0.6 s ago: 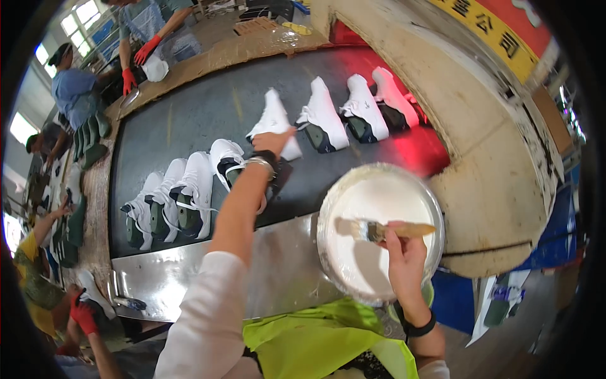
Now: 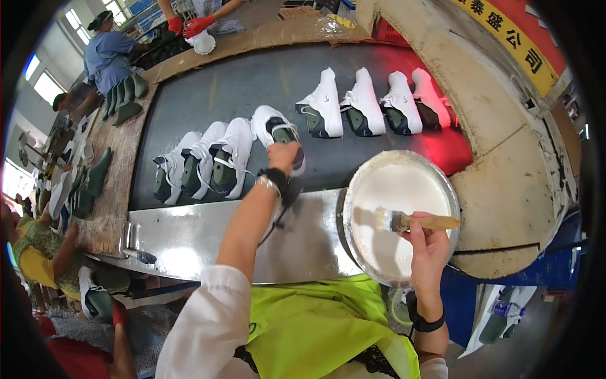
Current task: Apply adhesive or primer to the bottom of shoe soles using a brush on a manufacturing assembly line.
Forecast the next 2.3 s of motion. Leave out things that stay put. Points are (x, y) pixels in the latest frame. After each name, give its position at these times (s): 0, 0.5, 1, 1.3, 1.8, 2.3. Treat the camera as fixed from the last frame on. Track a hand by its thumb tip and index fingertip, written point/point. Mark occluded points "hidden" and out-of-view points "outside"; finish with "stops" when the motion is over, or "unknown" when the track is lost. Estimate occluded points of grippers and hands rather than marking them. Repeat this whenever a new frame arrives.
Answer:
white sneaker on green last: (277, 137) (258, 213) (258, 211) (281, 230) (296, 245) (294, 242)
wooden-handled glue brush: (417, 222) (422, 237) (405, 207) (427, 211) (340, 177) (337, 185)
left hand: (293, 143)/(277, 151) (240, 238)/(234, 226) (259, 236)/(234, 209) (264, 259)/(268, 241) (279, 275)/(280, 243) (282, 272)/(279, 241)
right hand: (415, 222)/(414, 214) (420, 238)/(421, 231) (401, 212)/(407, 211) (423, 211)/(425, 207) (331, 180)/(333, 178) (329, 189)/(336, 187)

